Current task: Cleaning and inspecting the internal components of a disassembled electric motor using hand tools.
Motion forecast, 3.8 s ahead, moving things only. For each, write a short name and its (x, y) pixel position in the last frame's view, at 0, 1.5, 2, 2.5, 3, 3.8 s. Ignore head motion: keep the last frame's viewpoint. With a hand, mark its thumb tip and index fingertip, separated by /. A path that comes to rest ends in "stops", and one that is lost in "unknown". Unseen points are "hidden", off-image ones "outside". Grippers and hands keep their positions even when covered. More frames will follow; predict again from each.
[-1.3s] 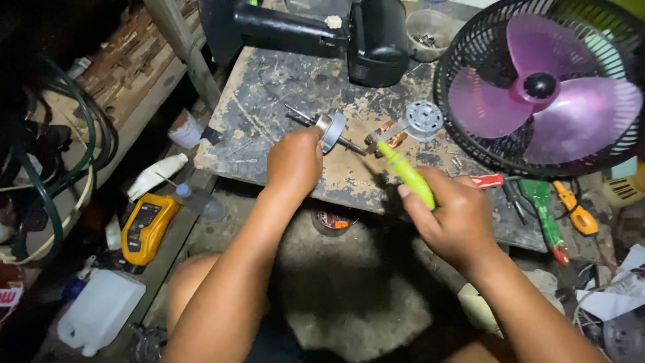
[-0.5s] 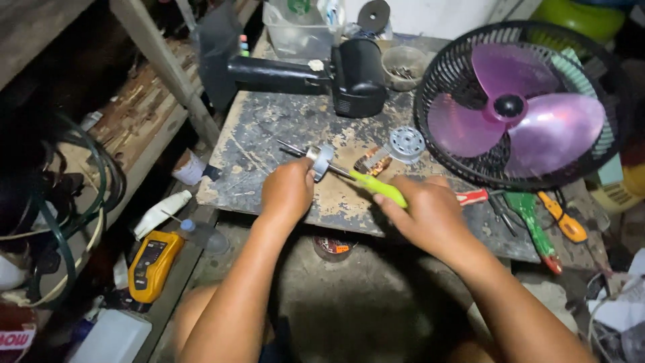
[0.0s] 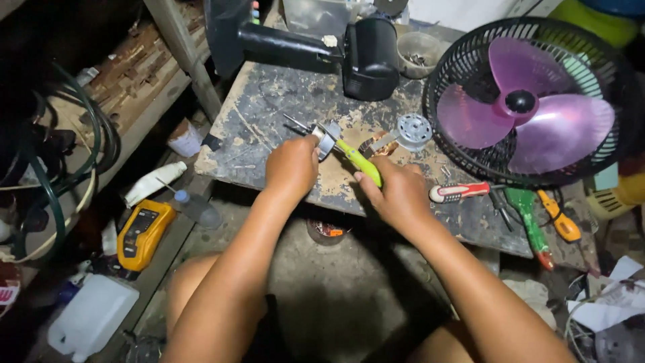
lime green utility knife: (354, 157) (361, 136) (352, 155) (421, 121) (350, 141) (346, 153)
left hand: (315, 154)/(318, 149) (312, 157)/(319, 157) (313, 148)/(314, 147) (315, 139)/(314, 140) (315, 137)/(313, 140) (310, 134)/(311, 143)
right hand: (361, 179)/(369, 165) (364, 161)/(376, 149) (359, 182)/(374, 171) (403, 145)/(415, 138) (349, 159)/(365, 149) (350, 175)/(366, 168)

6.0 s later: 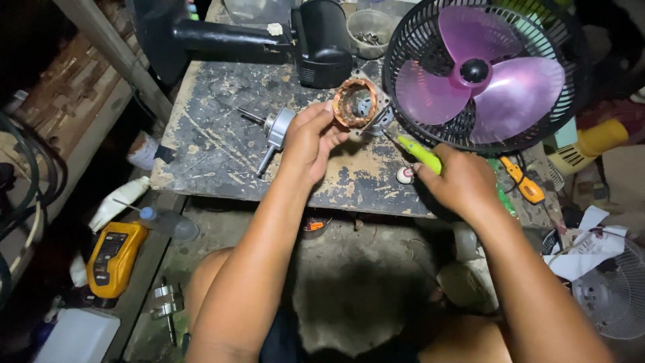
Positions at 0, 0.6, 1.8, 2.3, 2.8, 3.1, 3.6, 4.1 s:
lime green utility knife: (416, 151) (412, 148) (410, 152) (417, 139) (414, 149) (413, 149) (411, 152) (410, 138)
motor rotor shaft with silver housing: (279, 129) (279, 129) (279, 129) (279, 129) (279, 129) (279, 129) (279, 129) (276, 111)
copper-wound motor stator: (360, 104) (337, 99) (346, 118) (342, 100) (340, 103) (341, 103) (337, 108) (337, 108)
left hand: (330, 109)/(338, 106) (323, 110)/(330, 102) (339, 120)/(330, 120) (339, 110)/(330, 104) (339, 119)/(329, 112) (337, 119)/(326, 109) (283, 144)/(266, 130) (276, 124)/(264, 121)
right hand: (420, 172)/(432, 162) (414, 167)/(427, 157) (413, 174)/(427, 164) (414, 159)/(428, 151) (413, 167)/(428, 160) (413, 167)/(429, 160) (411, 174)/(426, 166) (409, 159)/(425, 149)

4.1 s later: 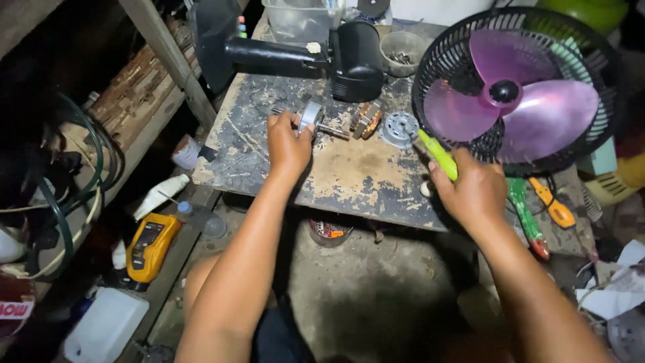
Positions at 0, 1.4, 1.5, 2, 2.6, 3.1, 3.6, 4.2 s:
lime green utility knife: (436, 152) (435, 166) (435, 167) (431, 165) (431, 159) (437, 166) (441, 158) (440, 152)
motor rotor shaft with silver housing: (310, 120) (306, 100) stops
copper-wound motor stator: (367, 119) (373, 115) (372, 115) (359, 135) (347, 137) (357, 134) stops
left hand: (310, 131)/(299, 128) (373, 129)/(363, 118) (370, 128)/(363, 118) (337, 131)/(336, 130) (328, 141)/(330, 145) (338, 135)/(337, 138) (343, 143)/(343, 143) (351, 156)/(344, 148)
right hand: (435, 172)/(451, 164) (435, 188)/(451, 179) (435, 187)/(451, 179) (433, 184)/(447, 174) (432, 172)/(449, 171) (440, 184)/(453, 177) (441, 176)/(453, 167) (440, 170)/(454, 160)

